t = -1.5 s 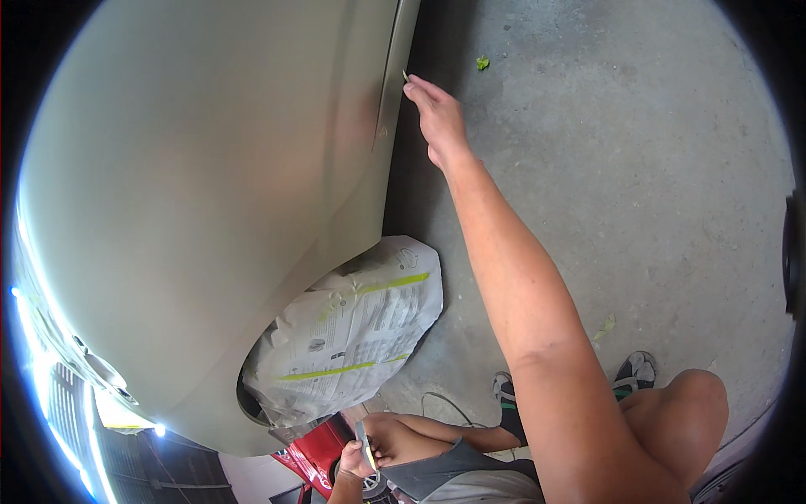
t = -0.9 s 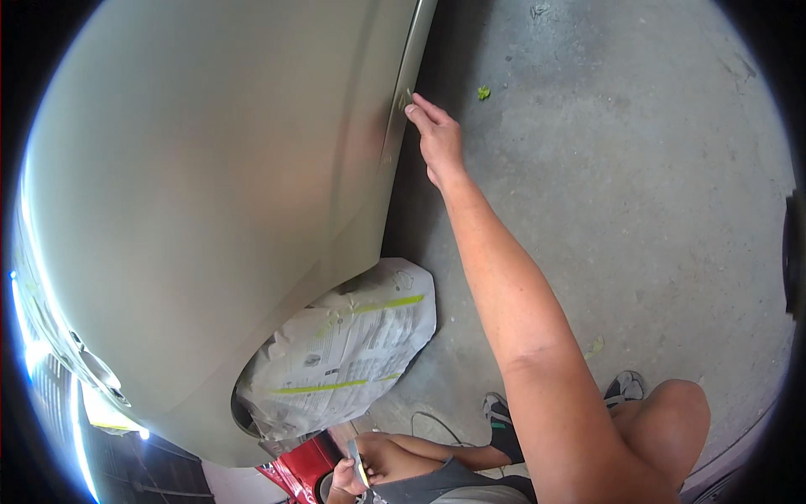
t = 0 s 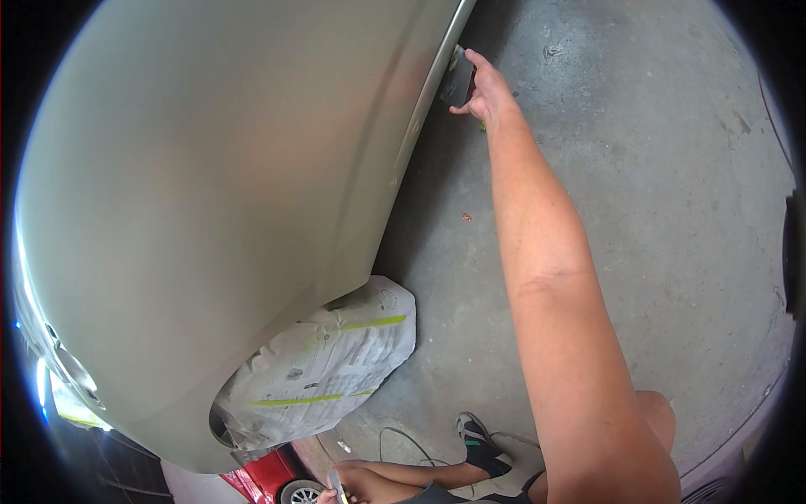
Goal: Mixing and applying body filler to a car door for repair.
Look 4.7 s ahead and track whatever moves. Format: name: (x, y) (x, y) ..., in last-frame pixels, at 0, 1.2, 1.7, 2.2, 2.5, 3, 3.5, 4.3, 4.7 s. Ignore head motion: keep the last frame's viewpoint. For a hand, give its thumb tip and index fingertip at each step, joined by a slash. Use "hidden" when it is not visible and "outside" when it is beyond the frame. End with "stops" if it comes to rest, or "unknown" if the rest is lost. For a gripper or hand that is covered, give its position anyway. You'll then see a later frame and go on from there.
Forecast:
metal putty spreader with a filler-smeared edge: (457, 77) (382, 230) (367, 225) (367, 228) (376, 213) (377, 219) (378, 206) (372, 221) (417, 261)
left hand: (331, 491)/(343, 486) (322, 470)/(333, 468) stops
right hand: (466, 50)/(459, 62) (385, 235)/(390, 219) (361, 234)/(374, 215) (364, 237)/(376, 216) (368, 228)/(381, 206) (375, 233)/(384, 213) (373, 217)/(386, 195) (368, 235)/(377, 212) (420, 247)/(417, 237)

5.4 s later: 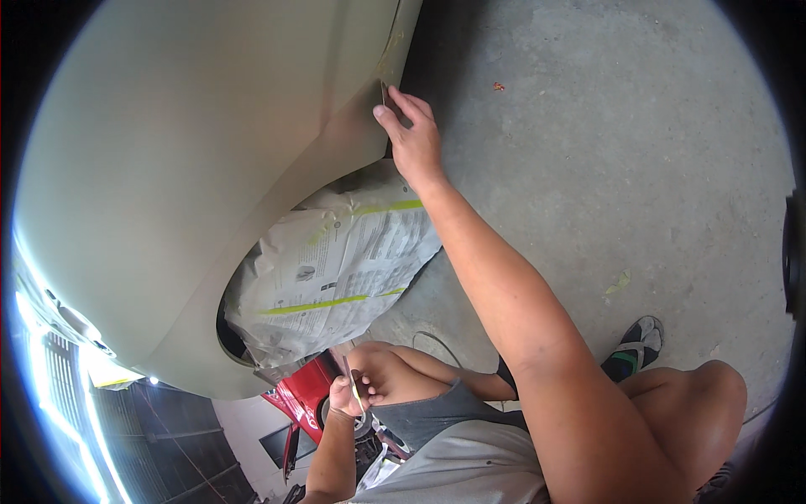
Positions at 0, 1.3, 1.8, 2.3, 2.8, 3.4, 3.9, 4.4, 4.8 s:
metal putty spreader with a blob of yellow filler: (353, 383) (354, 388) (354, 386) (355, 379) (345, 281) (358, 329) (349, 390) (343, 364) (342, 366)
metal putty spreader with a filler-smeared edge: (384, 97) (415, 74) (406, 77) (425, 186) (414, 261) (428, 210) (435, 181) (427, 169) (424, 172)
left hand: (345, 378)/(355, 375) (345, 381)/(355, 378) (345, 380)/(354, 377) (347, 375)/(361, 369) (331, 277)/(337, 269) (347, 328)/(357, 324) (341, 372)/(348, 373) (336, 363)/(341, 368) (336, 359)/(339, 365)
right hand: (379, 111)/(393, 91) (395, 88)/(404, 65) (399, 91)/(399, 69) (425, 171)/(417, 163) (413, 281)/(391, 265) (430, 227)/(419, 211) (443, 169)/(432, 159) (440, 156)/(430, 144) (437, 157)/(429, 148)

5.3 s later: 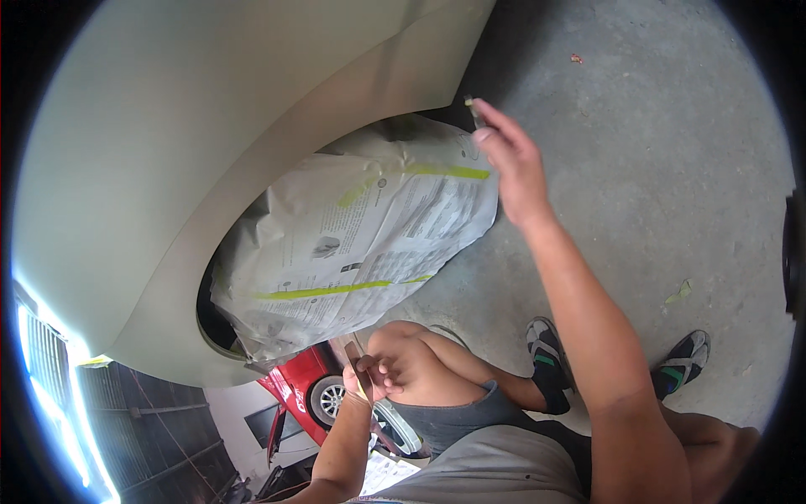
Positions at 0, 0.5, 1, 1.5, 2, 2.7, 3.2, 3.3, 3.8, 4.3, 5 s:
metal putty spreader with a blob of yellow filler: (359, 370) (363, 362) (363, 351) (363, 352) (365, 350) (363, 352) (359, 356) (358, 358) (360, 365) (359, 377) (423, 294)
metal putty spreader with a filler-smeared edge: (477, 118) (392, 176) (383, 151) (386, 131) (383, 163) (367, 136) (490, 154) (505, 146) (480, 77) (455, 53) (457, 208)
left hand: (348, 362)/(355, 369) (351, 354)/(360, 361) (351, 343)/(361, 352) (350, 344)/(360, 352) (354, 343)/(362, 351) (351, 345)/(360, 352) (348, 345)/(356, 354) (347, 348)/(355, 357) (349, 353)/(358, 361) (349, 369)/(357, 372) (395, 285)/(411, 278)
right hand: (478, 134)/(471, 112) (378, 198)/(382, 155) (370, 176)/(384, 135) (372, 161)/(389, 124) (370, 181)/(380, 143) (351, 159)/(371, 130) (478, 160)/(491, 137) (494, 151)/(511, 127) (482, 94)/(486, 73) (444, 63)/(455, 56) (474, 227)/(441, 181)

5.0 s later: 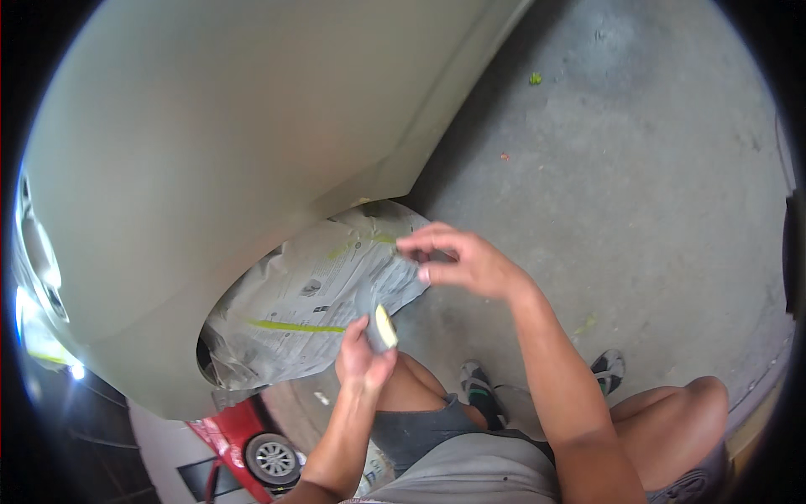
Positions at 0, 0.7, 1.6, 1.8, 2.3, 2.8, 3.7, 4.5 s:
metal putty spreader with a blob of yellow filler: (380, 328) (395, 290) (339, 330) (192, 435) hidden hidden (612, 343) (592, 244)
metal putty spreader with a filler-smeared edge: (416, 258) (439, 365) (284, 449) hidden hidden hidden hidden hidden
left hand: (359, 320)/(372, 315) (378, 293)/(401, 288) (326, 337)/(357, 343) (162, 424)/(215, 417) unknown
right hand: (426, 269)/(406, 242) (450, 390)/(431, 362) outside/(273, 468) unknown

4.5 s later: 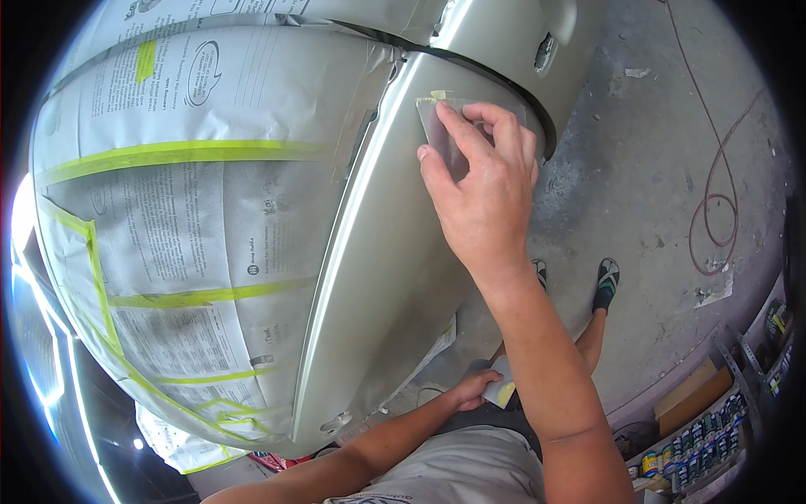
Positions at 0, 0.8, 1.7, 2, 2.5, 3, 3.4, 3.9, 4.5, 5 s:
metal putty spreader with a blob of yellow filler: (501, 383) (525, 289) (714, 283) (718, 208) (702, 124) hidden hidden hidden hidden hidden
metal putty spreader with a filler-smeared edge: (461, 135) (587, 351) (723, 322) (759, 297) (745, 149) (769, 175) hidden hidden hidden hidden
left hand: (501, 373)/(509, 371) (521, 293)/(544, 289) (715, 272)/(710, 272) (716, 197)/(712, 201) (700, 115)/(699, 125) unknown
right hand: (429, 155)/(448, 111) (575, 378)/(579, 339) (716, 328)/(726, 304) (748, 303)/(758, 281) (739, 159)/(743, 138) (768, 179)/(769, 169) unknown

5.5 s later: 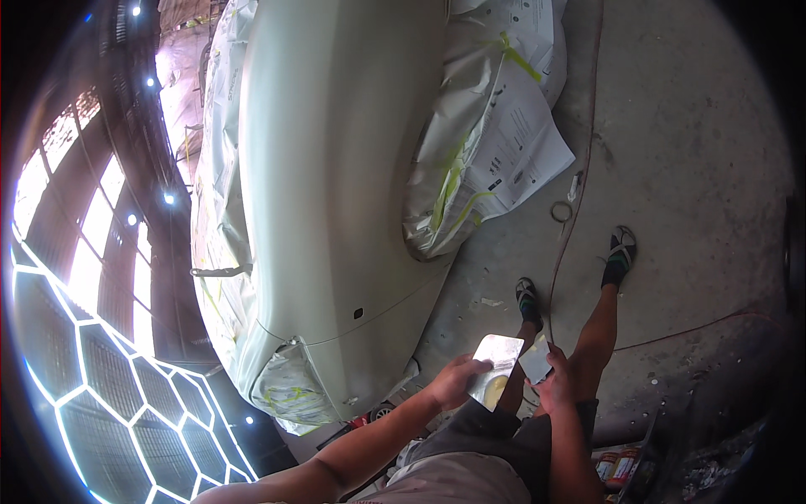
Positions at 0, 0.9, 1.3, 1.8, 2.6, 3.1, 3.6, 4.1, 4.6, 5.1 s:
metal putty spreader with a blob of yellow filler: (495, 370) (507, 370) (503, 382) (487, 411) (435, 449) (382, 458) (397, 476) (373, 466) (366, 456) (348, 438)
metal putty spreader with a filler-smeared edge: (538, 360) (547, 356) (549, 361) (545, 377) (405, 434) (368, 434) (384, 469) (361, 460) (358, 449) (338, 428)
left hand: (487, 364)/(499, 361) (502, 365)/(514, 362) (495, 378)/(509, 374) (477, 410)/(491, 402) (429, 449)/(437, 441) (380, 460)/(380, 452) (396, 477)/(394, 473) (372, 469)/(371, 464) (365, 457)/(365, 453) (347, 441)/(346, 434)
right hand: (551, 354)/(545, 344) (562, 350)/(556, 340) (560, 355)/(557, 344) (549, 372)/(549, 360) (403, 434)/(400, 422) (362, 436)/(367, 424) (426, 415)/(437, 402) (289, 426)/(284, 423) (270, 408)/(266, 405) (269, 410)/(268, 407)

